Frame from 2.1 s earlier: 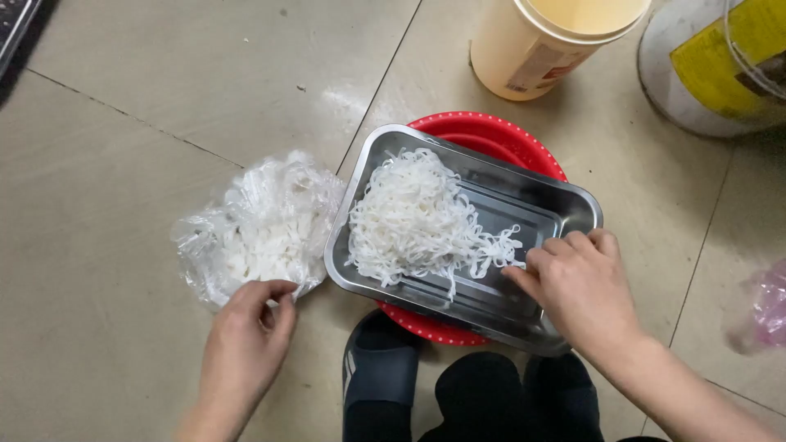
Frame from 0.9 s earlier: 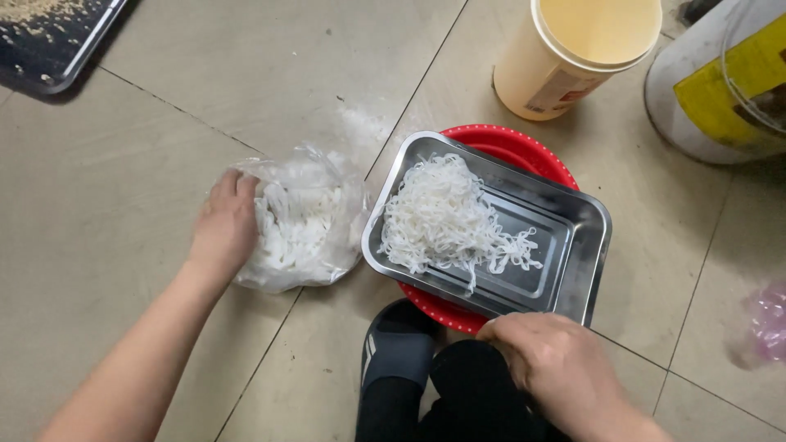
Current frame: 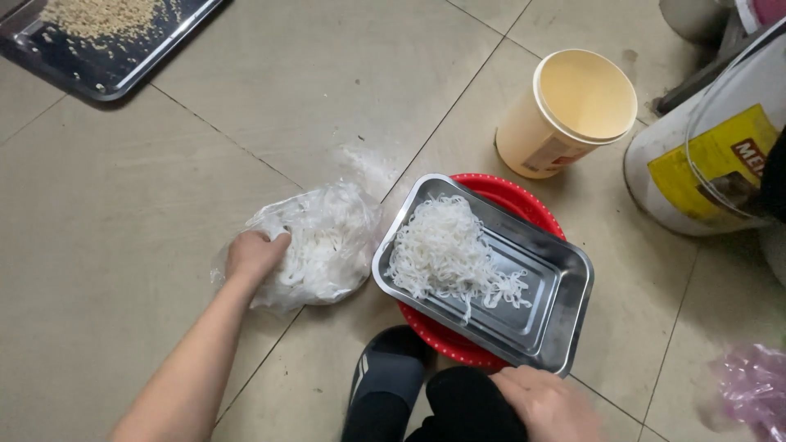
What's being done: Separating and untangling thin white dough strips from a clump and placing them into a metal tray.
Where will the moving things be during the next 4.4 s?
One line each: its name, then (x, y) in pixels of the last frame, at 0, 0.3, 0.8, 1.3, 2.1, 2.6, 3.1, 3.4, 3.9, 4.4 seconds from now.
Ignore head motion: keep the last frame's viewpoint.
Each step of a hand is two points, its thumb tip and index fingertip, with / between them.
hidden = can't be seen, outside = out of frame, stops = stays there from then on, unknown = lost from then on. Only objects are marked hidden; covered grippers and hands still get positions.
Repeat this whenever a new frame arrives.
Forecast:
thick bundle of white dough strips: (278, 237) (269, 237) (263, 222) (233, 203) (242, 179) (273, 206) (290, 236) (292, 245) (225, 246) (258, 157)
left hand: (284, 239)/(273, 261) (264, 248)/(272, 260) (280, 238)/(258, 227) (265, 217)/(233, 207) (270, 202)/(244, 180) (294, 230)/(277, 211) (262, 229)/(279, 227) (254, 238)/(259, 269) (209, 196)/(252, 200) (161, 106)/(211, 75)
right hand: (511, 405)/(489, 386) (513, 400)/(497, 383) (512, 388)/(517, 403) (503, 401)/(504, 402) (492, 409)/(482, 397) (321, 297)/(337, 224) (315, 258)/(307, 234) (340, 250)/(323, 247) (309, 276)/(296, 248) (334, 288)/(325, 278)

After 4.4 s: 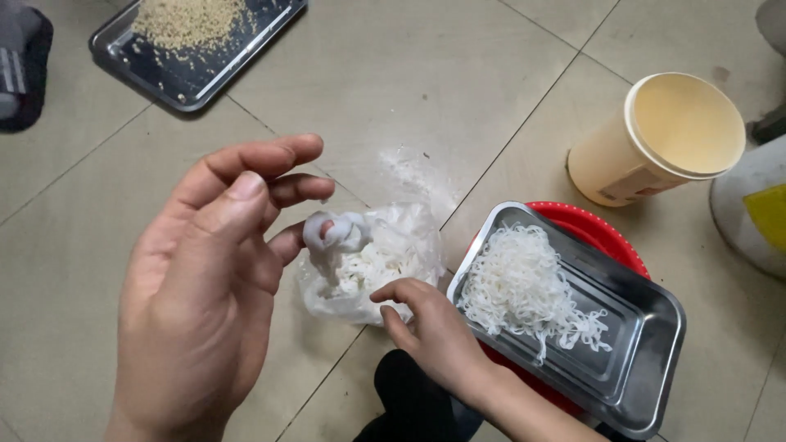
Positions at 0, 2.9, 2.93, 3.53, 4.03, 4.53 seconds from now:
thick bundle of white dough strips: (334, 233) outside outside hidden hidden (677, 326)
left hand: (246, 196)/(288, 153) outside outside outside (745, 367)/(758, 361) (590, 325)/(589, 327)
right hand: (388, 316)/(378, 304) outside outside outside (673, 414)/(668, 408) (664, 395)/(648, 370)

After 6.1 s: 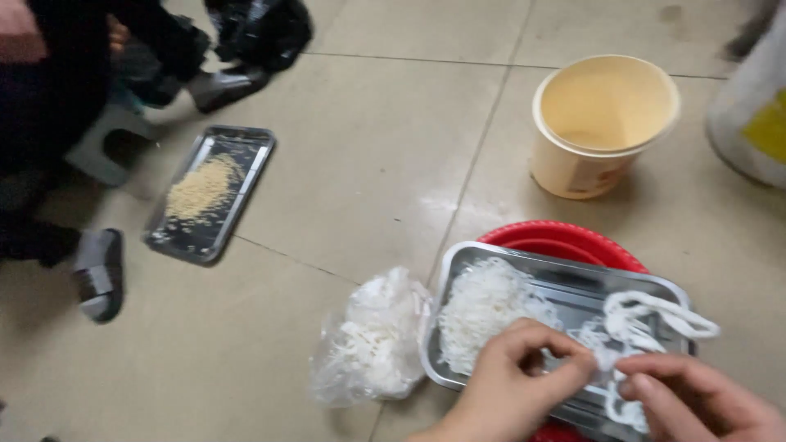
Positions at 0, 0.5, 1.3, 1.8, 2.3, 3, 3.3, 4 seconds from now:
thin white dough strip: (605, 361) (593, 373) (537, 327) (541, 327) hidden hidden hidden hidden
looped white dough strip: (623, 403) (623, 403) (623, 403) (623, 403) (623, 403) (623, 403) (623, 403) (624, 370)
left hand: (590, 375)/(585, 372) (586, 396)/(583, 390) (445, 297)/(467, 296) (449, 283)/(457, 284) (464, 326)/(469, 313) (479, 334)/(476, 284) (530, 383)/(533, 345) (585, 405)/(592, 403)
right hand: (646, 392)/(631, 373) (615, 407)/(605, 394) (666, 392)/(656, 392) (659, 392)/(651, 385) (553, 337)/(540, 324) (697, 379)/(693, 374) (614, 383)/(639, 391) (677, 394)/(653, 393)

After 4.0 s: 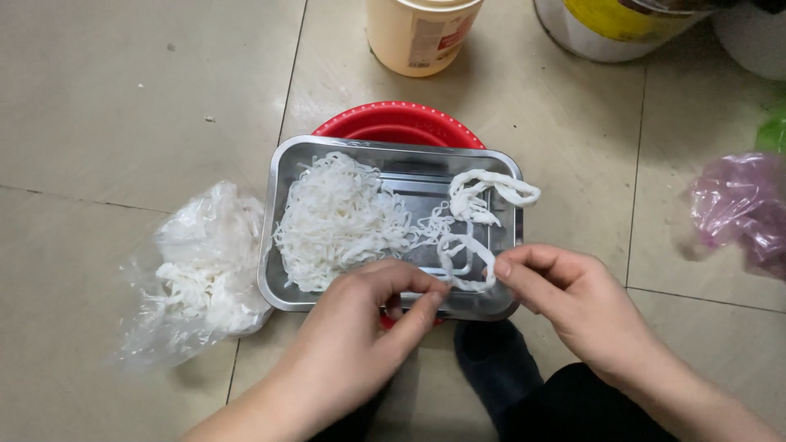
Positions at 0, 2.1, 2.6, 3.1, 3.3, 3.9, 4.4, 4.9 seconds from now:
looped white dough strip: (465, 264) (289, 281) (247, 272) (178, 259) (290, 255) (436, 271) (441, 274) (445, 273)
right hand: (507, 275)/(489, 278) (510, 291)/(523, 301) (513, 269)/(517, 261) (576, 304)/(588, 290) (520, 283)/(519, 279) (492, 308)/(492, 299) (486, 325)/(478, 318) (507, 304)/(497, 298)

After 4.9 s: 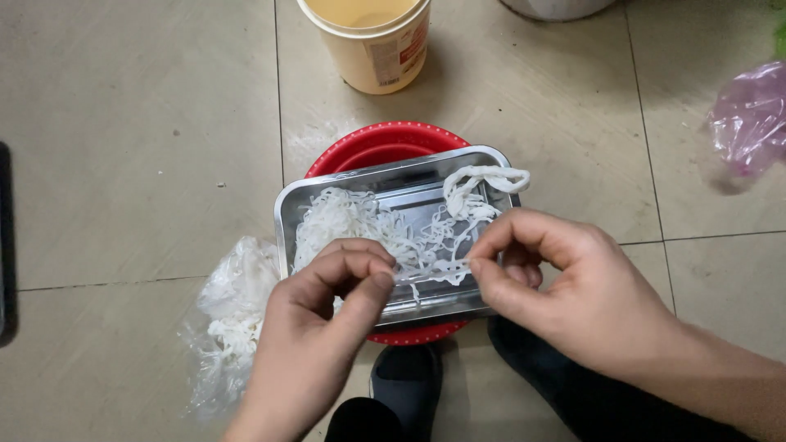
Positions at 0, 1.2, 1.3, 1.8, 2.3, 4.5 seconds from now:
thin white dough strip: (424, 273) (331, 205) (330, 202) (581, 137) (206, 212) hidden
left hand: (384, 284)/(395, 290) (38, 252)/(29, 251) (27, 254)/(16, 259) outside outside (374, 293)/(366, 245)
right hand: (484, 282)/(474, 279) (630, 158)/(624, 159) (639, 148)/(636, 148) (664, 119)/(660, 117) (416, 170)/(407, 155) unknown

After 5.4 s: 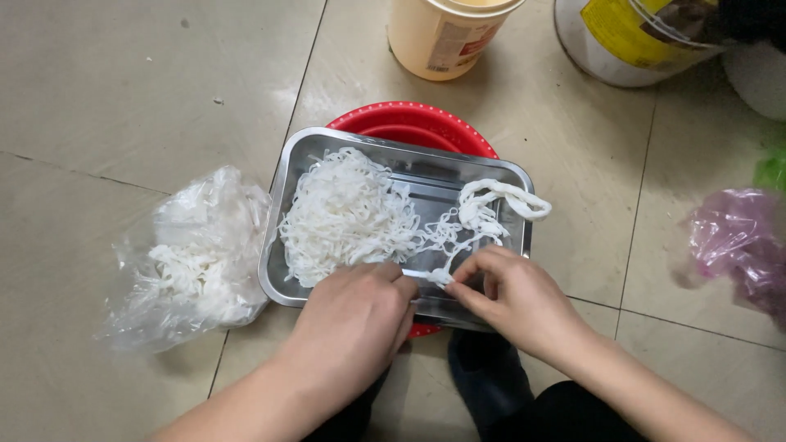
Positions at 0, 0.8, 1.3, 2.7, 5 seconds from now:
looped white dough strip: (440, 276) (470, 274) (498, 275) (483, 287) hidden
left hand: (409, 310)/(401, 309) (441, 302)/(451, 257) (409, 269)/(422, 232) (427, 289)/(444, 303) unknown
right hand: (458, 293)/(462, 292) (491, 312)/(481, 297) (562, 273)/(541, 271) (535, 296)/(520, 266) unknown

